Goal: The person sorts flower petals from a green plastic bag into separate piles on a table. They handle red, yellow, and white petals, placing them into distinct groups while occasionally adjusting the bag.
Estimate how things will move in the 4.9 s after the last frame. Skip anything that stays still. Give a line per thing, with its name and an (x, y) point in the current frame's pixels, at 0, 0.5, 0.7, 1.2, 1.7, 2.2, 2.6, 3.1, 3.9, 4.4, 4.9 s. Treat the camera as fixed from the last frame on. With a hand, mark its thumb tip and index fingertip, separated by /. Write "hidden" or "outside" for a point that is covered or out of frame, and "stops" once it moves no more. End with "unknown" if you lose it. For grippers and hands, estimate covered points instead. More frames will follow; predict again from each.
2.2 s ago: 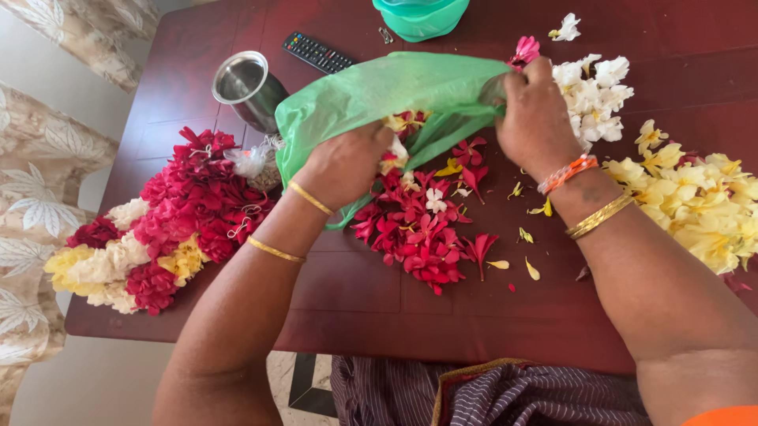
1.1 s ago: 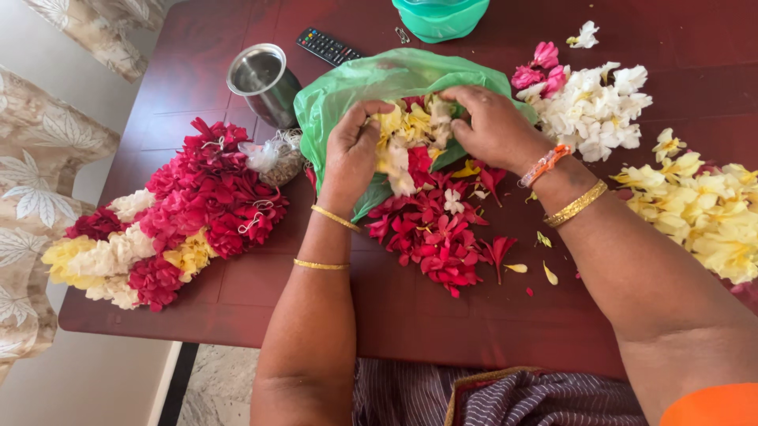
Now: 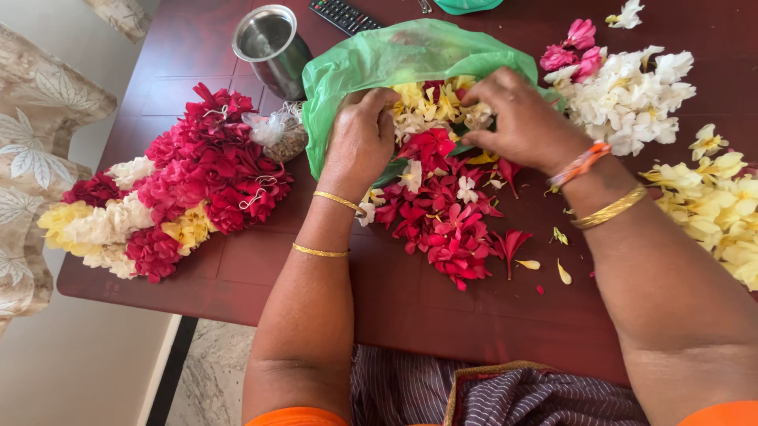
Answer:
bunch of white flowers: hidden (410, 125) (409, 132) (386, 84) (411, 92) (458, 107) (466, 106) (485, 92) (539, 53) (468, 104) (462, 109)
left hand: (385, 113)/(393, 97) (388, 137)/(409, 111) (393, 133)/(411, 116) (383, 95)/(383, 83) (402, 101)/(409, 88) (429, 111)/(438, 105) (437, 112)/(449, 113) (403, 92)/(443, 92) (407, 94)/(443, 89) (440, 119)/(450, 96) (454, 122)/(444, 103)
right hand: (463, 144)/(465, 103) (470, 102)/(466, 92) (459, 140)/(450, 125) (460, 119)/(459, 99) (472, 139)/(461, 129) (478, 95)/(458, 86) (453, 125)/(445, 100) (488, 82)/(477, 74) outside/(556, 22) (488, 81)/(465, 62) (472, 84)/(466, 86)

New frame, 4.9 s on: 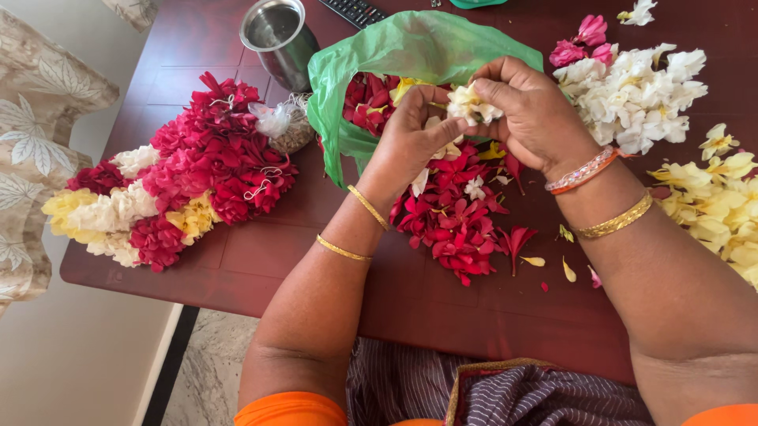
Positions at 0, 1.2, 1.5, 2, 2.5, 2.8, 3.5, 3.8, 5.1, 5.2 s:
green plastic bag: (418, 56) (418, 56) (418, 56) (418, 56) (418, 56) (418, 56) (418, 56) (418, 56) (432, 50) (435, 52)
bunch of yellow flowers: (445, 144) (438, 149) (436, 109) (406, 96) (384, 93) (383, 99) (377, 109) (441, 149) (402, 122) (409, 117)
white flower: (419, 181) (419, 181) (419, 181) (419, 181) (420, 172) (420, 166) (420, 152) (468, 100) hidden hidden
left hand: (463, 118)/(453, 99) (454, 102)/(457, 105) (437, 99)/(439, 102) (383, 95)/(404, 77) (368, 73)/(381, 69) (371, 75)/(384, 67) (366, 71)/(386, 77) (456, 123)/(465, 92) (406, 87)/(405, 99) (423, 88)/(422, 86)
right hand: (482, 80)/(476, 82) (461, 118)/(449, 76) (461, 121)/(455, 52) (587, 54)/(587, 21) (406, 184)/(411, 176) (393, 205)/(376, 196) (422, 148)/(417, 145) (480, 83)/(478, 77) (501, 89)/(496, 61) (508, 83)/(508, 44)

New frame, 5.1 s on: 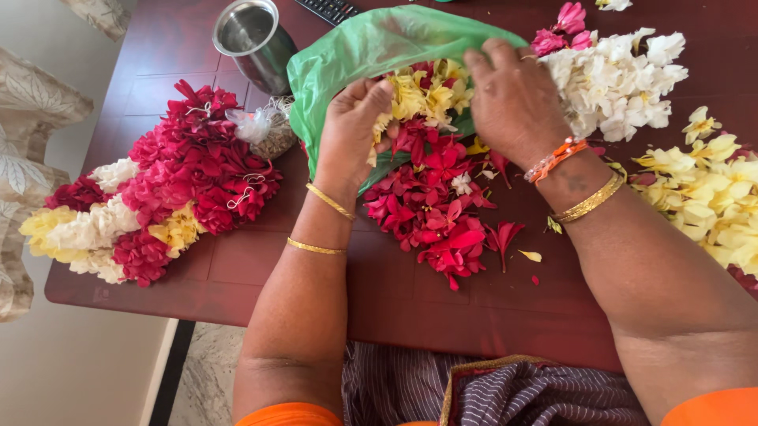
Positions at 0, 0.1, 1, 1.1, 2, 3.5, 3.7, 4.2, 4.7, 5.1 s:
bunch of yellow flowers: (381, 123) (388, 118) (386, 101) (390, 105) (400, 115) (403, 116) (399, 113) (397, 111) (403, 119) (417, 112)
left hand: (383, 87)/(383, 100) (400, 88)/(399, 85) (374, 82)/(380, 83) (374, 84)/(380, 86) (411, 90)/(413, 71) (392, 87)/(399, 77) (383, 85)/(392, 76) (378, 81)/(390, 73) (395, 91)/(407, 72) (414, 98)/(419, 70)
right hand: (479, 84)/(472, 56) (485, 78)/(483, 38) (453, 82)/(450, 70) (456, 75)/(452, 71) (426, 115)/(417, 94) (469, 75)/(474, 65) (477, 57)/(482, 47) (457, 121)/(441, 103) (469, 64)/(466, 53) (452, 108)/(428, 69)

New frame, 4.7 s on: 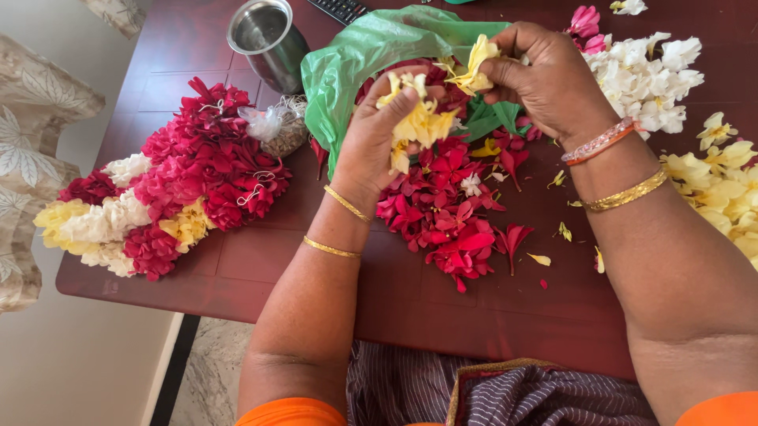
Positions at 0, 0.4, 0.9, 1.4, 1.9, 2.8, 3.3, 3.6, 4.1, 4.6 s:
bunch of yellow flowers: (415, 118) (429, 111) (397, 102) (395, 103) (396, 104) (397, 106) (409, 109) (425, 108) (404, 98) (415, 100)
left hand: (408, 89)/(420, 71) (427, 97)/(431, 69) (385, 82)/(394, 67) (389, 81)/(391, 69) (391, 82)/(393, 68) (390, 81)/(398, 69) (403, 87)/(411, 75) (437, 109)/(435, 76) (404, 87)/(403, 62) (413, 93)/(417, 61)
right hand: (482, 64)/(480, 54) (465, 108)/(442, 68) (483, 58)/(467, 49) (482, 133)/(468, 117) (422, 199)/(398, 190) (446, 144)/(449, 134) (457, 93)/(444, 86) (443, 100)/(449, 69) (458, 82)/(458, 38) (440, 100)/(437, 38)

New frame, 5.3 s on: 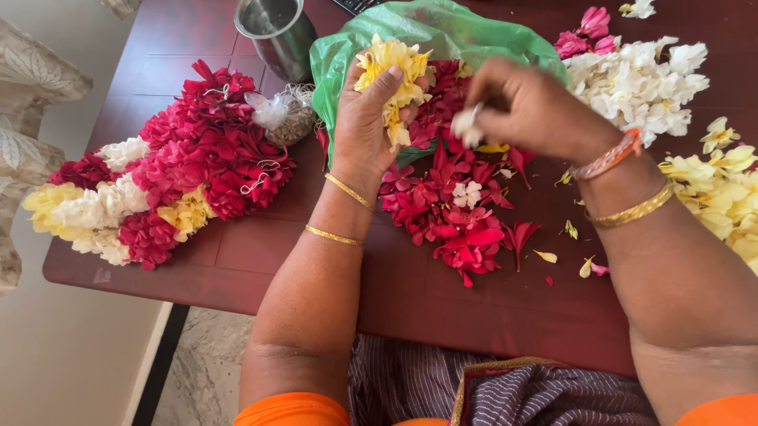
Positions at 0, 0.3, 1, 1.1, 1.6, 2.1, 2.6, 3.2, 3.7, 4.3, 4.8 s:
green plastic bag: (436, 43) (436, 43) (436, 43) (436, 43) (436, 43) (436, 43) (436, 43) (449, 20) (455, 22) stops
bunch of yellow flowers: (393, 80) (384, 75) (390, 77) (390, 76) (383, 72) (387, 72) (404, 86) (404, 77) (385, 69) (384, 68) (373, 63)
small white flower: (468, 125) (502, 102) (588, 44) hidden hidden hidden hidden hidden hidden hidden hidden
left hand: (396, 69)/(390, 50) (383, 62)/(376, 40) (387, 66)/(381, 41) (389, 67)/(385, 43) (378, 61)/(374, 40) (385, 63)/(379, 38) (401, 78)/(404, 52) (399, 73)/(394, 48) (378, 61)/(379, 39) (374, 62)/(376, 40) (360, 55)/(366, 36)
right hand: (472, 120)/(472, 112) (484, 179)/(479, 176) (611, 56)/(622, 43) (658, 40)/(647, 27) (475, 113)/(449, 105) (430, 71)/(435, 58) (471, 52)/(463, 57) (506, 53)/(485, 36) (454, 87)/(457, 48) (456, 90)/(458, 51) (426, 107)/(421, 92)

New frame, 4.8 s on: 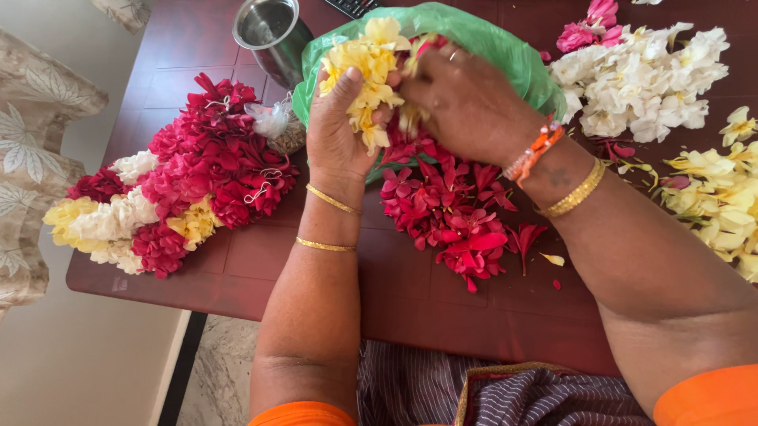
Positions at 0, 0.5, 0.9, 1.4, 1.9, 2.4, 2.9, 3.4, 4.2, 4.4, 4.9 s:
bunch of yellow flowers: (365, 76) (359, 74) (367, 76) (347, 73) (356, 74) (378, 81) (360, 75) stops
small clump of yellow petals: hidden hidden hidden hidden hidden (471, 80) (441, 96) (467, 67) (448, 95) (483, 64) (487, 47)
left hand: (351, 70)/(357, 49) (346, 70)/(352, 50) (353, 71)/(361, 49) (329, 68)/(337, 46) (340, 70)/(348, 46) (366, 75)/(370, 53) (344, 68)/(352, 47) stops
right hand: (421, 116)/(415, 101) (470, 90)/(457, 70) (423, 130)/(428, 75) (468, 109)/(440, 106) (447, 134)/(444, 103) (470, 83)/(466, 66) (433, 105)/(430, 80) (461, 73)/(464, 55) (436, 112)/(442, 100) (457, 77)/(463, 71) (466, 46)/(454, 34)

